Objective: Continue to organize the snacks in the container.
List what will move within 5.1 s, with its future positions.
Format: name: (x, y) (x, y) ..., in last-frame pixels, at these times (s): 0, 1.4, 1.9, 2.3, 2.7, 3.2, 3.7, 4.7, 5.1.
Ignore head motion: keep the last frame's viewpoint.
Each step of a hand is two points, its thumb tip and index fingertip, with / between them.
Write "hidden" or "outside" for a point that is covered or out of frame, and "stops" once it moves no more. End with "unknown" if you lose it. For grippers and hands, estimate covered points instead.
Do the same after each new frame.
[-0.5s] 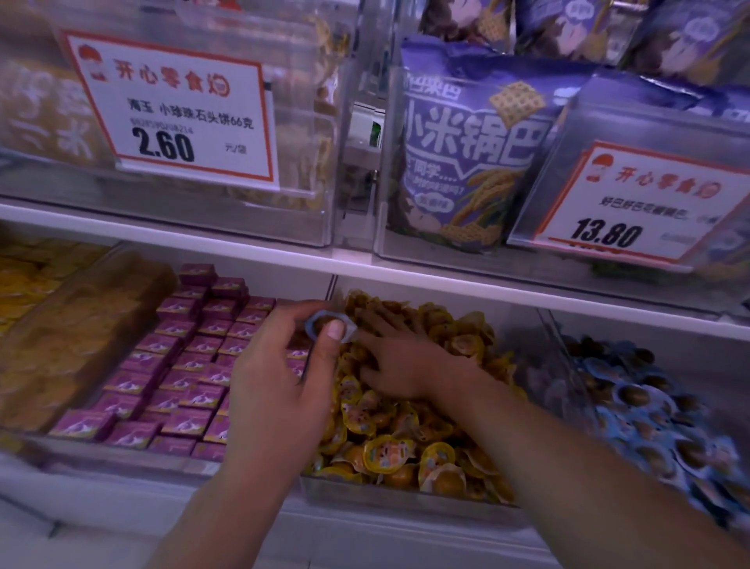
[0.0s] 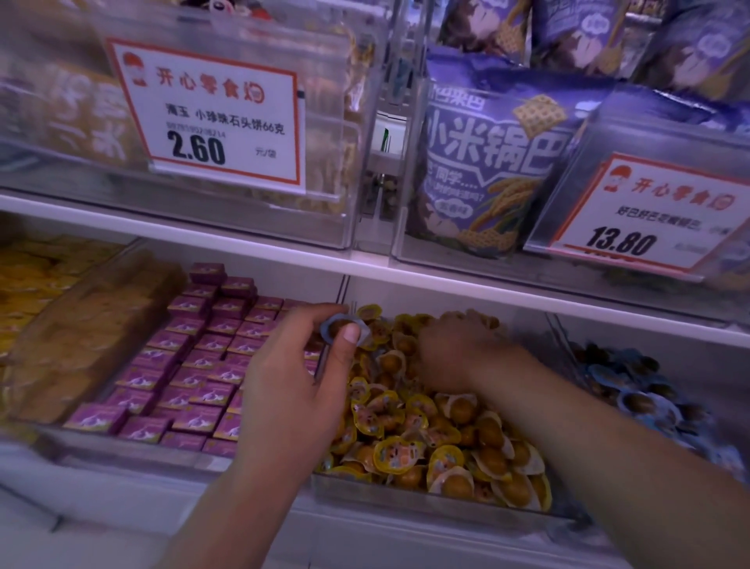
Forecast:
small blue snack cup: (345, 330) (420, 332) (624, 457) hidden hidden hidden hidden hidden hidden
small blue snack cup: hidden hidden hidden hidden hidden hidden (444, 414) (420, 416) (423, 420)
left hand: (350, 326)/(348, 318) (400, 356)/(412, 332) (574, 502)/(569, 420) (481, 452)/(480, 423) (435, 437)/(416, 409) (431, 442)/(409, 415) (451, 428)/(435, 361) (423, 414)/(423, 399) (424, 422)/(429, 414)
right hand: (414, 362)/(422, 352) (428, 330)/(423, 333) (621, 423)/(594, 419) (727, 331)/(696, 337) (467, 348)/(442, 333) (367, 353)/(382, 346) (444, 441)/(424, 386) (401, 307)/(399, 314) (420, 395)/(377, 379)

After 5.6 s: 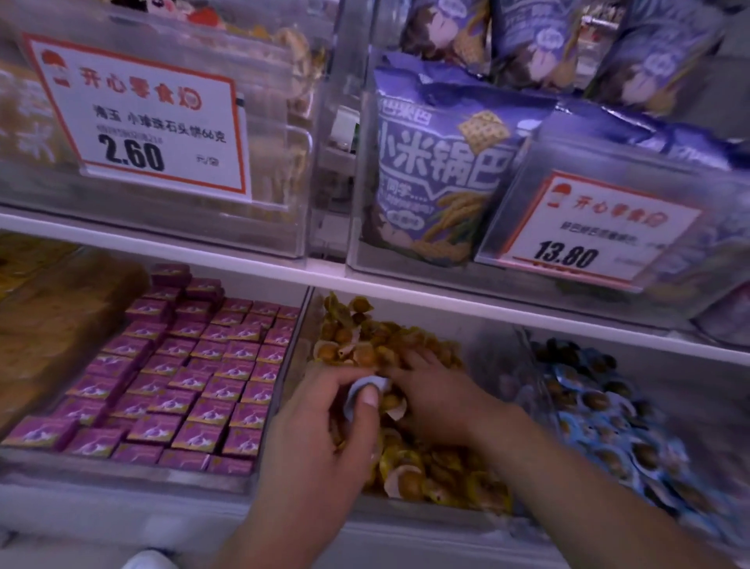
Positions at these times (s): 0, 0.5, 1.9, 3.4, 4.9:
small blue snack cup: (367, 395) (347, 382) (345, 381) (347, 384) (402, 386)
left hand: (372, 388)/(378, 376) (344, 372)/(348, 363) (331, 369)/(344, 362) (332, 373)/(345, 367) (404, 381)/(400, 374)
right hand: (380, 416)/(370, 362) (377, 381)/(355, 361) (406, 379)/(385, 362) (381, 475)/(361, 418) (427, 395)/(419, 344)

